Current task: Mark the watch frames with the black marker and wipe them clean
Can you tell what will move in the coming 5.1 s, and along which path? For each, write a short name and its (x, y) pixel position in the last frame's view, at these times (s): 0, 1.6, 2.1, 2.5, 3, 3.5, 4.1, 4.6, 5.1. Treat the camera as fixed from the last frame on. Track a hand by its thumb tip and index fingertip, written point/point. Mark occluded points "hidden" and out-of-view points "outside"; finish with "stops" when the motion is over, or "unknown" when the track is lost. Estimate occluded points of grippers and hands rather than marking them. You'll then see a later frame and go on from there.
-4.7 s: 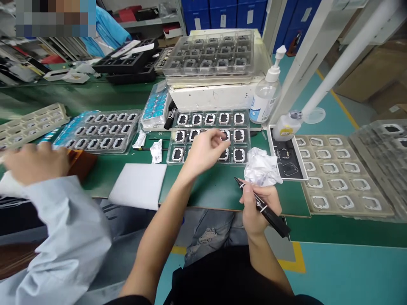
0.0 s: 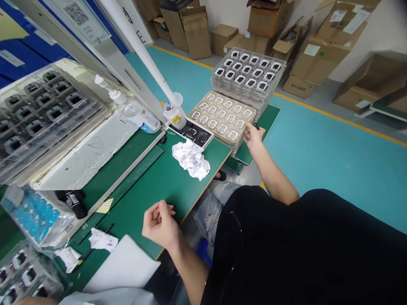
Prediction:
black marker: (256, 128) hidden (253, 125) (249, 124) (259, 123) (276, 122) (318, 122) (269, 124) (217, 127)
stack of beige trays of watch frames: (223, 118) hidden (221, 116) (219, 114) (225, 115) (233, 109) (261, 100) (245, 114) (177, 171)
silver watch frame: (196, 115) hidden (194, 108) (190, 99) (194, 99) (198, 96) (207, 88) (179, 132) (148, 229)
left hand: (164, 200)/(163, 203) (162, 202)/(161, 207) (163, 201)/(162, 205) (164, 201)/(163, 205) (164, 200)/(164, 204) (167, 198)/(167, 201) (169, 195)/(168, 196) (146, 202)/(140, 180) (105, 263)/(125, 228)

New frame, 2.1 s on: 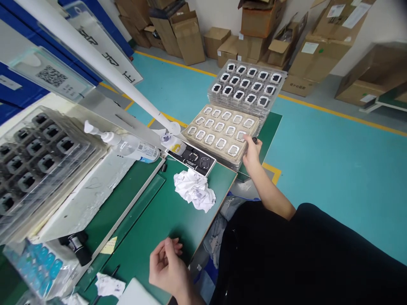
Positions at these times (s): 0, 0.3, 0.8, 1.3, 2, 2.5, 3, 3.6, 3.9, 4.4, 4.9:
black marker: (255, 141) (252, 140) (262, 140) (280, 141) (331, 152) (276, 160) (219, 167) (148, 177) (159, 176) (181, 179) (184, 180)
stack of beige trays of watch frames: (221, 133) (219, 131) (225, 132) (233, 128) (264, 127) (248, 147) (180, 211) (122, 232) (128, 222) (127, 204) (130, 197)
silver watch frame: (192, 130) (187, 122) (192, 123) (196, 124) (205, 132) (179, 179) (155, 276) (114, 294) (116, 280) (119, 255) (124, 243)
left hand: (168, 237)/(167, 240) (169, 237)/(168, 239) (169, 236)/(169, 238) (172, 234)/(172, 235) (173, 232)/(173, 230) (149, 266)/(142, 225) outside/(130, 283) outside/(97, 297) (86, 300)/(103, 287) (89, 276)/(101, 263) (90, 273)/(101, 257)
right hand: (245, 135)/(255, 139) (241, 135)/(250, 139) (250, 134)/(258, 136) (266, 137)/(266, 135) (307, 146)/(300, 129) (290, 159)/(277, 126) (203, 180)/(201, 170) (135, 198)/(147, 173) (146, 195)/(157, 174) (168, 197)/(171, 173) (177, 198)/(176, 180)

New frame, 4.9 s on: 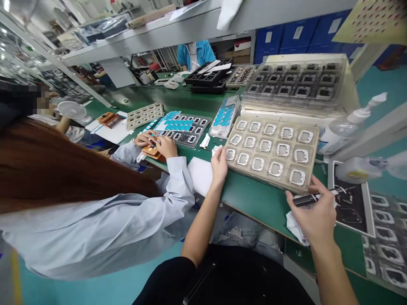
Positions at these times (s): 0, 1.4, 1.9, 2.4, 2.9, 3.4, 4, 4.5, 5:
black marker: (313, 198) (294, 178) (296, 178) (300, 185) (304, 193) (311, 191) (313, 192) (305, 200) (309, 200)
stack of beige trays of watch frames: (268, 150) (270, 160) (265, 155) (260, 151) (263, 153) (266, 150) stops
silver watch frame: (231, 155) (237, 173) (233, 168) (229, 160) (228, 159) (229, 155) stops
right hand: (286, 192)/(307, 188) (282, 186)/(291, 169) (282, 187)/(291, 168) (284, 191)/(295, 176) (289, 193)/(299, 179) (289, 190)/(304, 177) (287, 192)/(308, 172) (281, 196)/(310, 171) (285, 192)/(313, 173)

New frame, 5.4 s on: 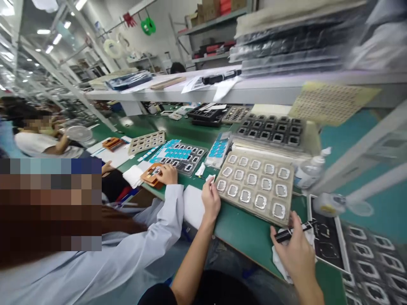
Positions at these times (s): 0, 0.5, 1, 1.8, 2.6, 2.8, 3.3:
silver watch frame: (221, 185) (222, 186) (222, 187) (221, 189) (219, 189) (213, 191) (239, 228)
left hand: (213, 184)/(214, 178) (216, 186)/(218, 180) (224, 187)/(222, 180) (223, 190)/(220, 185) (223, 189)/(217, 184) (216, 191)/(212, 185) (247, 226)/(244, 221)

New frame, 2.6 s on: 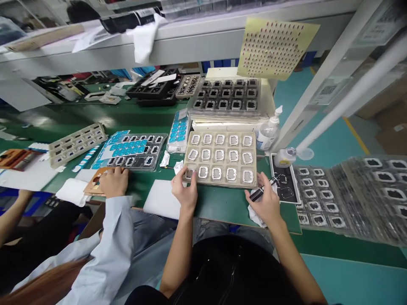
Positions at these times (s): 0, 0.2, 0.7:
silver watch frame: (189, 173) (182, 178) (218, 201)
left hand: (193, 172)/(186, 168) (185, 176)/(180, 171) (224, 197)/(221, 193)

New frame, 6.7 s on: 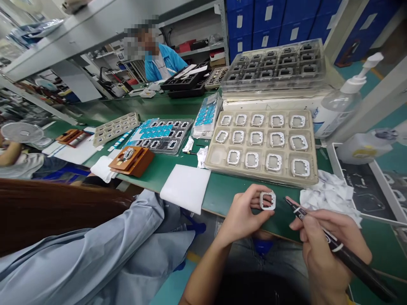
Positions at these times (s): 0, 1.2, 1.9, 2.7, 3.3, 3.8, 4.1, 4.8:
black marker: (340, 250) (317, 240) (317, 240) (309, 241) (301, 239) (311, 232) (314, 234) (319, 237)
left hand: (279, 216)/(271, 194) (274, 211)/(271, 195) (273, 210)/(271, 195) (272, 211)/(273, 195) (273, 210)/(271, 195) (281, 214)/(270, 196) (284, 215)/(272, 196) (281, 217)/(269, 193)
right hand: (298, 211)/(305, 213) (280, 211)/(289, 217) (280, 211)/(290, 218) (277, 208)/(283, 213) (274, 206)/(277, 213) (280, 204)/(285, 213) (281, 204)/(286, 213) (285, 207)/(290, 215)

